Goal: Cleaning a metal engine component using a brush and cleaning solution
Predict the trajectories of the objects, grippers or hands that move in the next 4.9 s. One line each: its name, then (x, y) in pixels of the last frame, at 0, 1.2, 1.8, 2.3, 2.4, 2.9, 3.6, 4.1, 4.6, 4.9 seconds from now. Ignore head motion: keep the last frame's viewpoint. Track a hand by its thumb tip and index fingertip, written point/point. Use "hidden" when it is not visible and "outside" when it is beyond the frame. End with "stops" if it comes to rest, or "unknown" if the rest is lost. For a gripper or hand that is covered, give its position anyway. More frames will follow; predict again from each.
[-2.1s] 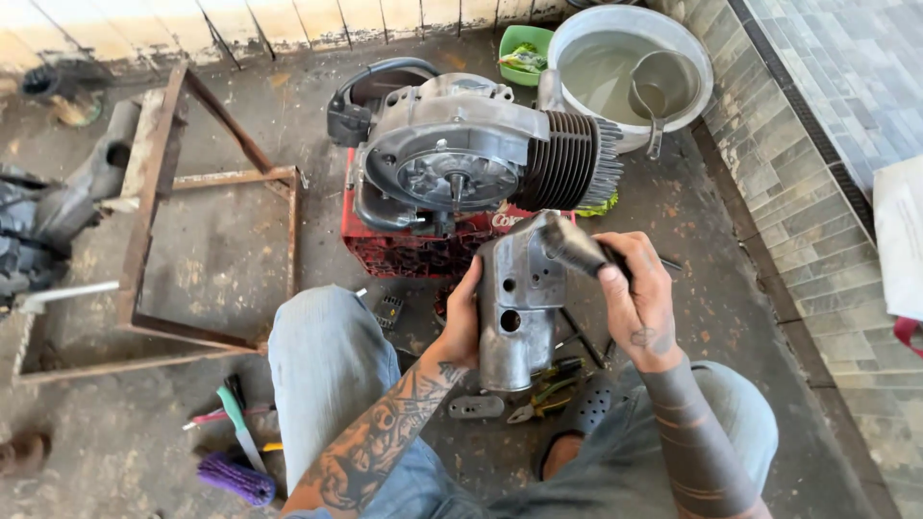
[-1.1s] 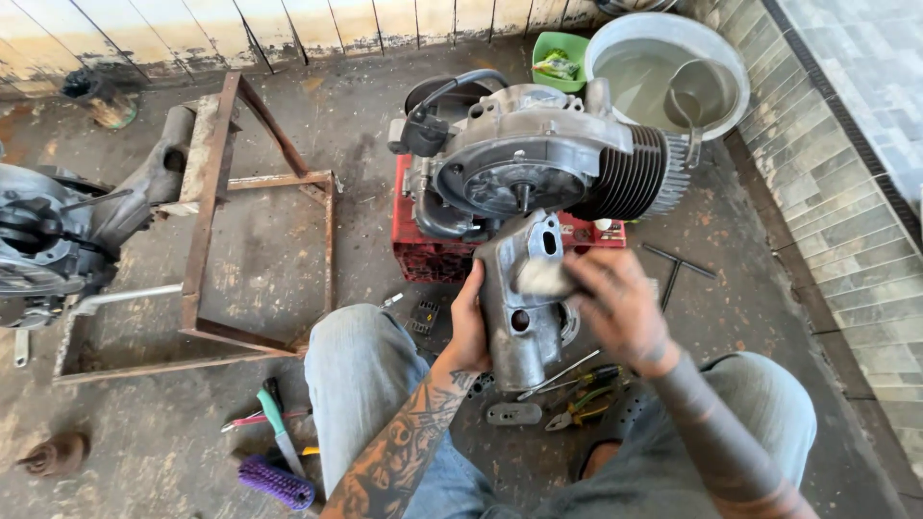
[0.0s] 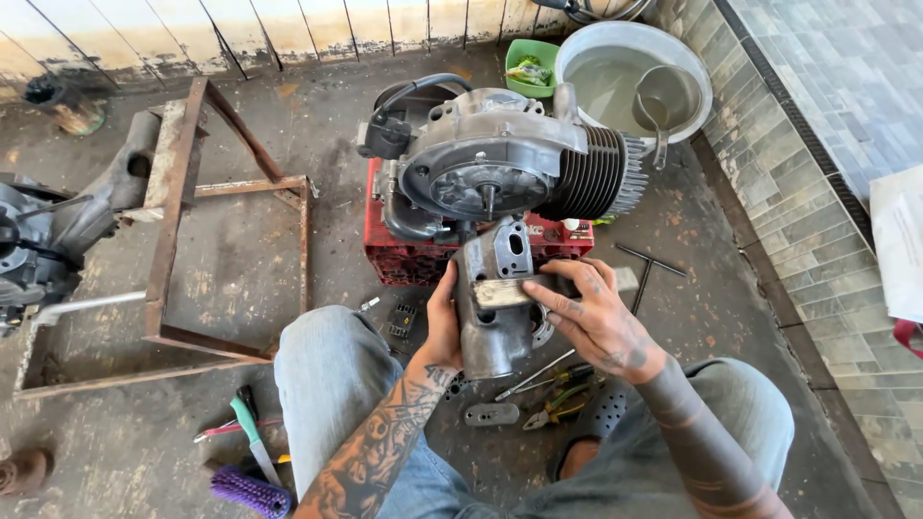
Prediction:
cast aluminum carburetor air box: (495, 296) (499, 302) (504, 311) (500, 304) (500, 308) (502, 312) (499, 307) (503, 316) (507, 316) (508, 310)
wire brush: (545, 287) (547, 281) (565, 278) (547, 300) (552, 296) (580, 267) (535, 307) (561, 293) (588, 271) (535, 323)
left hand: (453, 250)/(497, 270) (461, 256)/(499, 276) (469, 261)/(507, 286) (467, 257)/(506, 282) (468, 257)/(508, 281) (467, 262)/(504, 289) (463, 262)/(500, 286) (475, 263)/(511, 290) (473, 268)/(506, 295) (471, 266)/(500, 287)
right hand: (550, 314)/(525, 283) (557, 300)/(552, 261) (565, 298)/(558, 263) (541, 321)/(528, 292) (553, 311)/(536, 284) (575, 284)/(566, 256) (533, 324)/(514, 303) (560, 308)/(546, 284) (584, 289)/(576, 261) (542, 336)/(518, 321)

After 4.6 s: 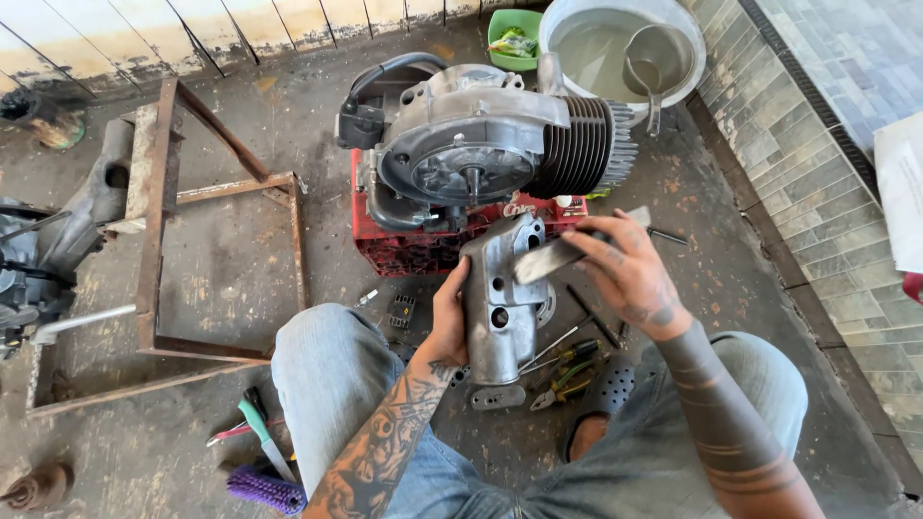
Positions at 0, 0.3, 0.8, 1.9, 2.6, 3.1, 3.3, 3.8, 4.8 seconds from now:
cast aluminum carburetor air box: (502, 297) (502, 290) (500, 289) (498, 290) (503, 296) (505, 295) (497, 294) (505, 294) (512, 317)
wire brush: (580, 245) (528, 303) (546, 282) (547, 262) (564, 249) (576, 245) (539, 296) (562, 260) (636, 209)
left hand: (462, 251)/(500, 276) (461, 248)/(494, 267) (466, 247)/(502, 265) (463, 245)/(498, 266) (468, 252)/(501, 274) (467, 251)/(504, 275) (460, 242)/(504, 266) (467, 242)/(509, 268) (467, 274)/(498, 288)
right hand: (576, 264)/(567, 236) (536, 315)/(510, 302) (544, 298)/(526, 277) (550, 276)/(543, 243) (564, 265)/(557, 235) (578, 264)/(575, 230) (539, 308)/(527, 285) (569, 270)/(549, 249) (641, 227)/(639, 192)

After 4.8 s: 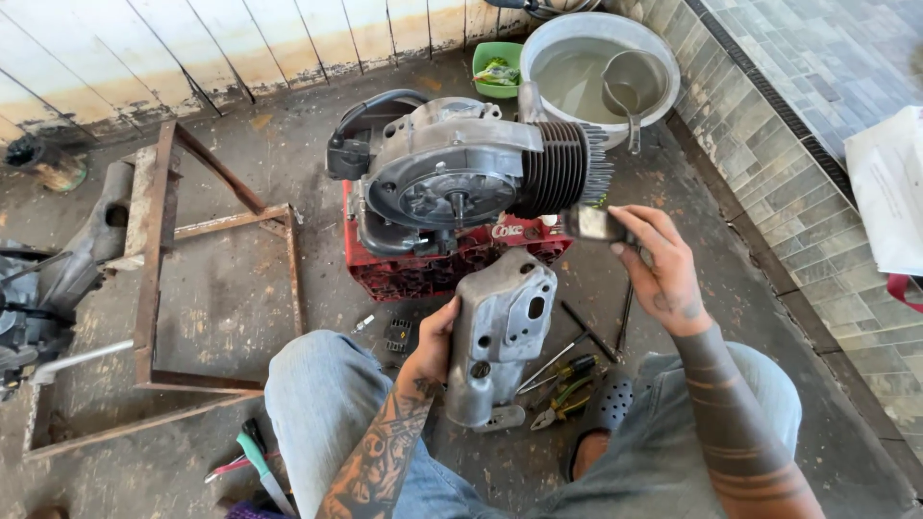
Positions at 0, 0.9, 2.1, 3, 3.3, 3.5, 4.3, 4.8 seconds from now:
cast aluminum carburetor air box: (499, 334) (480, 364) (498, 354) (477, 317) (482, 322) (491, 316) (488, 328) (489, 327)
wire brush: (609, 226) (592, 262) (608, 237) (522, 301) (526, 299) (553, 264) (545, 281) (520, 321)
left hand: (453, 293)/(484, 306) (448, 309)/(479, 323) (456, 326)/(489, 322) (498, 323)/(467, 262) (501, 330)/(475, 270) (505, 330)/(478, 272) (487, 315)/(491, 279) (466, 300)/(489, 292)
right hand: (615, 243)/(610, 210) (599, 275)/(591, 251) (622, 254)/(616, 216) (539, 319)/(526, 279) (541, 316)/(524, 281) (565, 283)/(556, 246) (552, 301)/(542, 261) (518, 335)/(504, 310)

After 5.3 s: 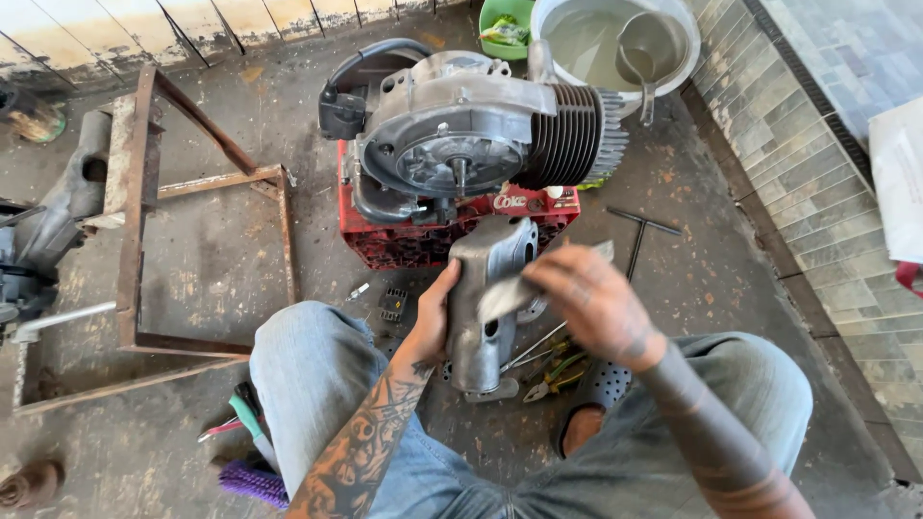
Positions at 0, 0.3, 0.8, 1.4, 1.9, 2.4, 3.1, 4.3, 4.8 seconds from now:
cast aluminum carburetor air box: (487, 303) (485, 300) (488, 297) (480, 291) (471, 280) (469, 275) (475, 284) (470, 271) (462, 279)
wire brush: (542, 281) (524, 304) (550, 273) (540, 281) (525, 268) (506, 296) (551, 269) (544, 273) (526, 283)
left hand: (457, 263)/(486, 266) (451, 254)/(488, 262) (453, 254)/(489, 264) (451, 258)/(481, 269) (438, 248)/(471, 259) (434, 239)/(467, 243) (431, 247)/(469, 257) (416, 250)/(459, 257) (424, 243)/(459, 244)
right hand: (545, 289)/(534, 263) (526, 318)/(500, 299) (554, 284)/(536, 258) (534, 301)/(521, 278) (543, 302)/(521, 259) (527, 318)/(514, 277) (554, 293)/(542, 252) (556, 288)/(543, 258) (533, 292)/(524, 272)

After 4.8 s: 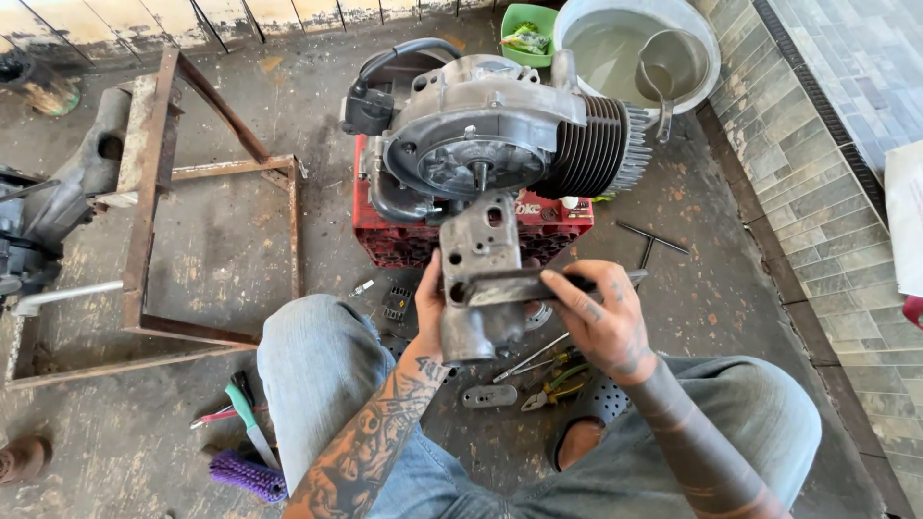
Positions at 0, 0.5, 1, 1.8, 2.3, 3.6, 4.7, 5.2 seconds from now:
cast aluminum carburetor air box: (482, 277) (484, 278) (507, 291) (516, 295) (515, 290) (528, 280) (521, 301) (517, 310)
wire brush: (545, 285) (549, 280) (586, 264) (592, 253) (604, 251) (577, 277) (566, 290) (581, 267)
left hand: (446, 239)/(480, 242) (439, 247)/(475, 249) (471, 260)/(505, 267) (501, 277)/(517, 281) (525, 316)/(511, 251) (548, 331)/(508, 236) (531, 313)/(519, 253) (491, 271)/(513, 258)
right hand: (551, 295)/(544, 274) (554, 293)/(543, 271) (590, 281)/(578, 242) (594, 271)/(588, 230) (608, 276)/(603, 232) (587, 297)/(578, 255) (572, 308)/(566, 265) (583, 287)/(577, 246)

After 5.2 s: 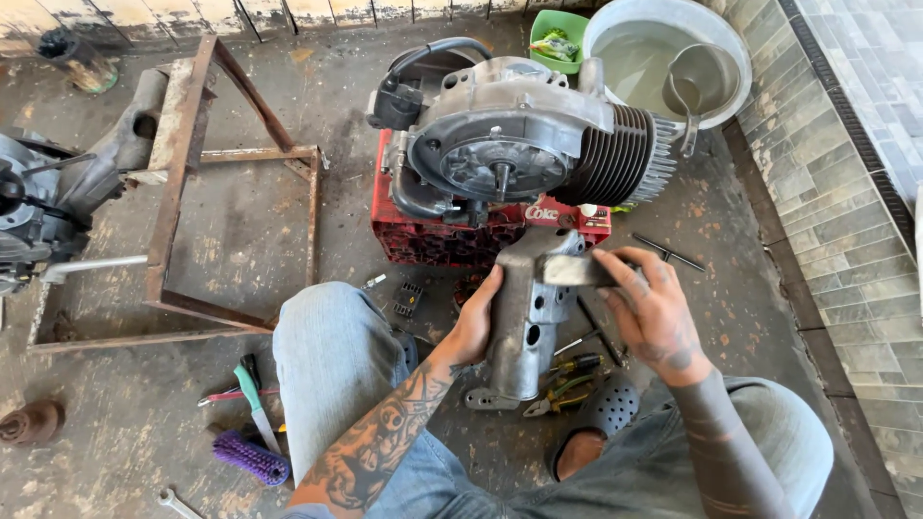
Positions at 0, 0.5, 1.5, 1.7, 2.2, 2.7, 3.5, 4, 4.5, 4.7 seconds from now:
cast aluminum carburetor air box: (531, 310) (532, 312) (534, 303) (531, 306) (532, 298) (527, 295) (520, 288) (527, 300) (525, 303) (529, 309)
wire brush: (598, 271) (597, 282) (571, 308) (585, 281) (563, 309) (572, 292) (590, 276) (594, 272) (575, 298) (611, 264)
left hand: (508, 269)/(530, 259) (493, 257)/(533, 282) (494, 256)/(533, 275) (488, 256)/(529, 279) (487, 252)/(532, 276) (480, 250)/(524, 275) (476, 236)/(529, 259) (486, 248)/(530, 274) (483, 253)/(524, 280) (497, 252)/(533, 274)
right hand: (599, 291)/(597, 251) (600, 301)/(595, 261) (576, 322)/(558, 291) (596, 301)/(590, 263) (569, 322)/(553, 287) (579, 304)/(565, 275) (599, 293)/(589, 256) (603, 290)/(596, 252) (574, 312)/(558, 281) (618, 278)/(614, 243)

